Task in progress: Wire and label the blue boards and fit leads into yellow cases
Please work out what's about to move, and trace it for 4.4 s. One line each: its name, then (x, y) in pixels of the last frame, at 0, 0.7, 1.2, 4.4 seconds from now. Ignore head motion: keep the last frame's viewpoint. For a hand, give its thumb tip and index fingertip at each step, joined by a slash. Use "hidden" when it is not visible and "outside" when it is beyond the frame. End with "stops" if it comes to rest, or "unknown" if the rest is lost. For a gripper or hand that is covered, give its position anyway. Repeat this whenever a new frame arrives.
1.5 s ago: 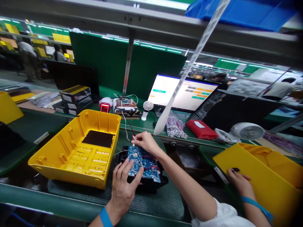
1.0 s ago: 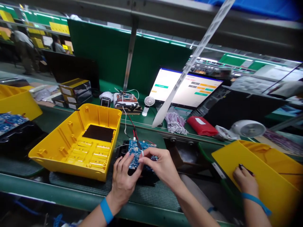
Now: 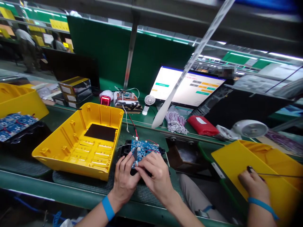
long white label strip: (182, 76) (219, 28) outside (202, 48)
black computer mouse: hidden (175, 125) hidden (160, 121)
left hand: (138, 171)/(143, 167) (153, 135)/(155, 135) (194, 102)/(183, 94) unknown
right hand: (137, 165)/(137, 168) (174, 92)/(178, 91) (184, 102)/(184, 99) (160, 124)/(160, 118)

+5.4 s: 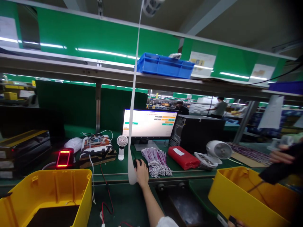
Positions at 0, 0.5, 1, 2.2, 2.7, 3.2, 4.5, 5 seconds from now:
red and white test leads: (107, 206) (107, 206) (107, 206) (107, 206) (107, 206) (100, 201) (124, 187) (128, 169)
black computer mouse: (138, 164) (137, 164) (136, 171) (136, 171) (136, 171) (136, 171) hidden hidden
right hand: (138, 168)/(137, 160) (137, 167)/(139, 158) (144, 187)/(144, 176) outside outside (105, 215)/(114, 223) (136, 192)/(138, 203) (130, 165)/(133, 176)

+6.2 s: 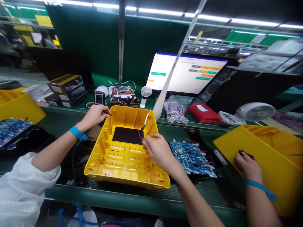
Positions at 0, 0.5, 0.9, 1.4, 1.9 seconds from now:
small black strip: (110, 115) (118, 125) (117, 149) (133, 146) hidden
left hand: (110, 116)/(111, 115) (116, 126)/(117, 127) (112, 147)/(114, 152) (129, 146)/(132, 147) (128, 146)/(132, 145)

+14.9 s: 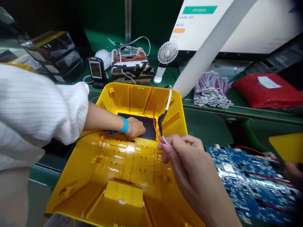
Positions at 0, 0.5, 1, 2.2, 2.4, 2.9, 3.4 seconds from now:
left hand: (131, 136)/(136, 135) (131, 138)/(133, 134) (130, 140)/(134, 134) (106, 154)/(102, 148) (13, 201)/(32, 183) (92, 185)/(95, 182) (93, 186)/(96, 180)
right hand: (166, 144)/(169, 160) (168, 143)/(170, 159) (168, 143)/(170, 159) (165, 145)/(164, 157) (165, 146)/(162, 156) (167, 147)/(162, 154) (164, 147)/(162, 157)

